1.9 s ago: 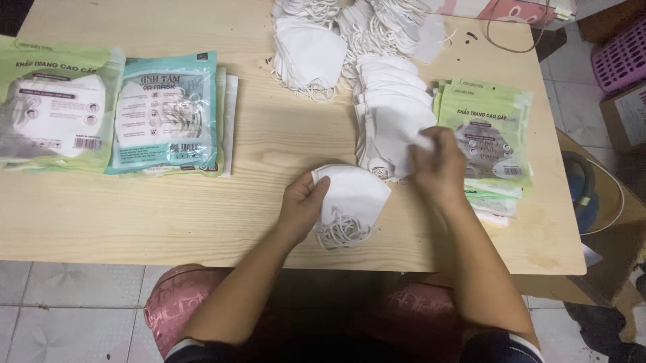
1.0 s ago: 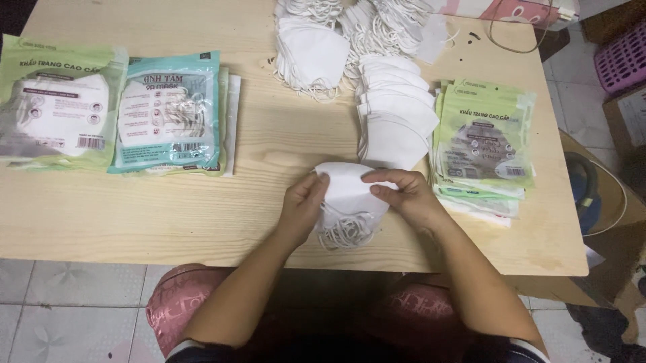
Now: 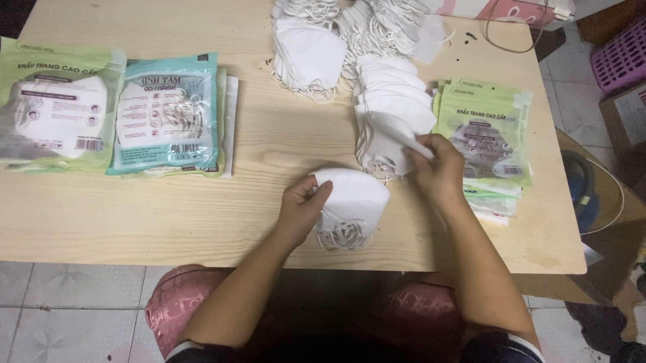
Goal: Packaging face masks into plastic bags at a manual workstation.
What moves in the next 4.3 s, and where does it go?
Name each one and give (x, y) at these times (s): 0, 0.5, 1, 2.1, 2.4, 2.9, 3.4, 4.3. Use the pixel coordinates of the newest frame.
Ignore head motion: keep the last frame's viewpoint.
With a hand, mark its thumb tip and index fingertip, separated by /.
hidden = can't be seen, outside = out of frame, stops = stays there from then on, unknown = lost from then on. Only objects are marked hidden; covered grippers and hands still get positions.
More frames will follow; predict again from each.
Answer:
white face mask: (398, 139) (410, 149) (363, 188) (360, 189) (355, 191) hidden hidden hidden
white face mask: hidden hidden hidden hidden (392, 140) (392, 140) (389, 146) (361, 194)
left hand: (326, 185)/(330, 187) (318, 181)/(328, 184) (316, 174)/(328, 183) (318, 177)/(330, 182) (323, 182)/(332, 187) (327, 183)/(331, 185) (327, 185)/(331, 194) (320, 180)/(334, 176)
right hand: (407, 151)/(415, 142) (440, 147)/(447, 137) (385, 176)/(385, 170) (383, 178)/(382, 175) (372, 182)/(374, 181) (394, 163)/(414, 128) (404, 151)/(408, 141) (380, 174)/(381, 172)

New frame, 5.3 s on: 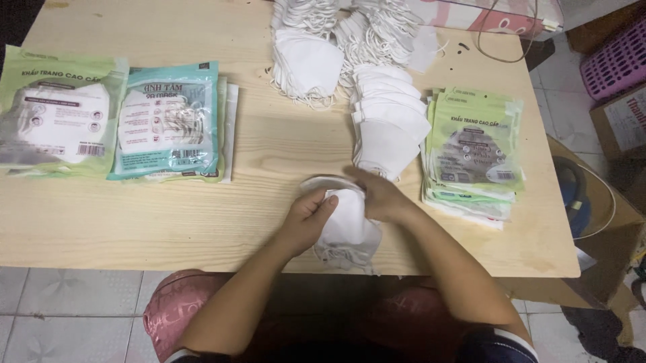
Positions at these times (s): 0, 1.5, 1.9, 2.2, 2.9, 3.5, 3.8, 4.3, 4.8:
white face mask: hidden hidden hidden (388, 160) (388, 160) (384, 162) (384, 161) (398, 170) (353, 209)
left hand: (330, 197)/(339, 201) (322, 184)/(333, 185) (322, 188)/(335, 186) (336, 197)/(344, 192) (321, 186)/(331, 182) (321, 184)/(331, 183) (319, 185)/(328, 182) (318, 185)/(327, 183) (323, 184)/(335, 187)
right hand: (352, 214)/(344, 171) (366, 190)/(368, 185) (354, 194)/(355, 191) (349, 195)/(351, 192) (390, 168)/(403, 140) (394, 164)/(401, 151) (394, 160)/(398, 152) (415, 161)/(419, 156) (354, 197)/(355, 195)

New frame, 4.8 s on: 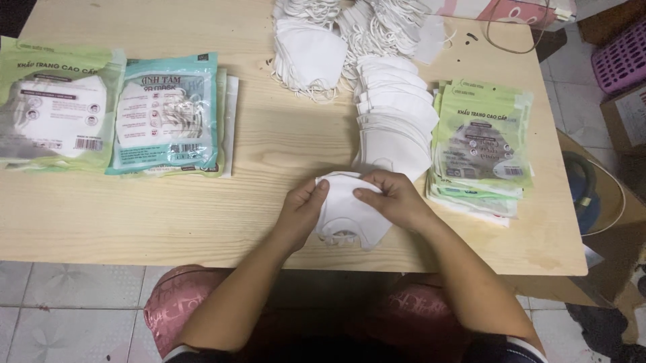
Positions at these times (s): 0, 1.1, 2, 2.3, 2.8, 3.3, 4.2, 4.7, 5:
white face mask: (395, 153) (386, 161) (353, 204) hidden hidden hidden hidden hidden hidden
white face mask: hidden hidden (386, 155) (386, 155) (386, 155) (387, 159) (397, 160) (364, 206) (357, 210)
right hand: (356, 194)/(357, 191) (405, 153)/(408, 153) (360, 187)/(363, 182) (387, 160)/(392, 149) (399, 165)/(409, 145) (401, 163)/(402, 158) (433, 146)/(435, 142) (379, 185)/(376, 182) (371, 187)/(368, 186)

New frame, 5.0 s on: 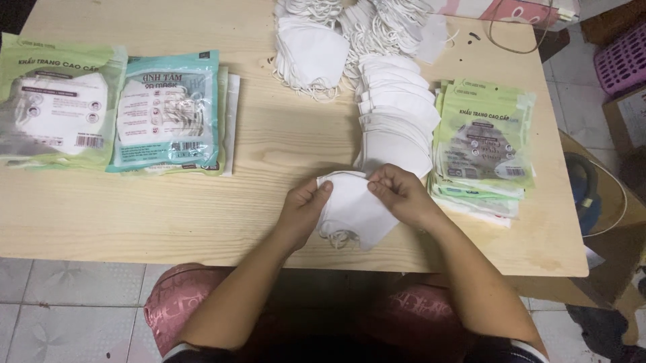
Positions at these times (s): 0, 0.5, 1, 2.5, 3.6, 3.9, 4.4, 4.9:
white face mask: hidden (395, 150) (395, 150) (353, 207) hidden hidden hidden hidden
white face mask: hidden hidden hidden (396, 151) (395, 155) (394, 174) (358, 203) (356, 206)
left hand: (328, 180)/(340, 181) (330, 185)/(339, 183) (335, 199)/(346, 189) (329, 186)/(338, 187) (327, 184)/(335, 182) (326, 185)/(334, 184) (327, 180)/(342, 193) (332, 187)/(343, 188)
right hand: (372, 186)/(369, 185) (358, 193)/(370, 164) (377, 173)/(375, 165) (363, 184)/(362, 180) (418, 154)/(427, 148) (410, 170)/(421, 144) (371, 197)/(368, 177) (367, 199)/(365, 179)

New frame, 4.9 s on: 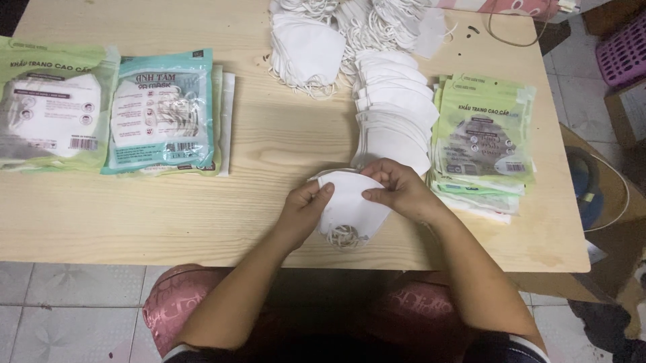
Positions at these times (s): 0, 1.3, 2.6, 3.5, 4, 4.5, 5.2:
white face mask: (396, 147) (389, 156) (356, 202) hidden hidden hidden hidden
white face mask: hidden hidden hidden (388, 151) (393, 151) (367, 198) (354, 204)
right hand: (365, 195)/(363, 175) (403, 155)/(409, 147) (377, 168)/(380, 161) (401, 155)/(410, 143) (419, 148)/(422, 143) (375, 186)/(375, 167) (363, 186)/(360, 170)

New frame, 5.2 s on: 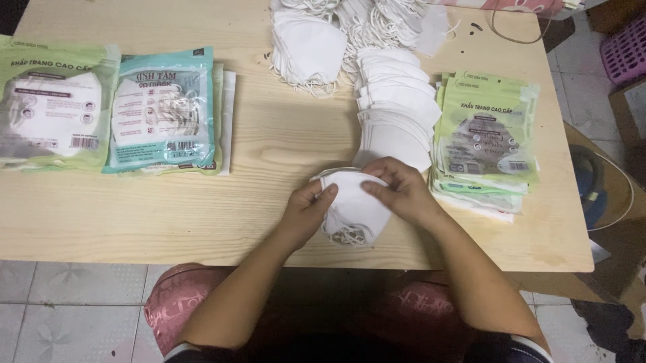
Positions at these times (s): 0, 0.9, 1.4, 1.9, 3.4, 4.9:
white face mask: (398, 145) (396, 147) (367, 194) (359, 200) hidden hidden
white face mask: hidden hidden hidden (396, 144) (359, 194) hidden
left hand: (333, 185)/(343, 182) (330, 186)/(338, 182) (330, 180)/(342, 177) (336, 184)/(344, 180) (331, 185)/(342, 177) (329, 181)/(328, 185)
right hand: (365, 185)/(362, 169) (422, 146)/(423, 138) (377, 181)/(378, 184) (367, 188)/(368, 189) (368, 186)/(373, 179) (423, 147)/(432, 146)

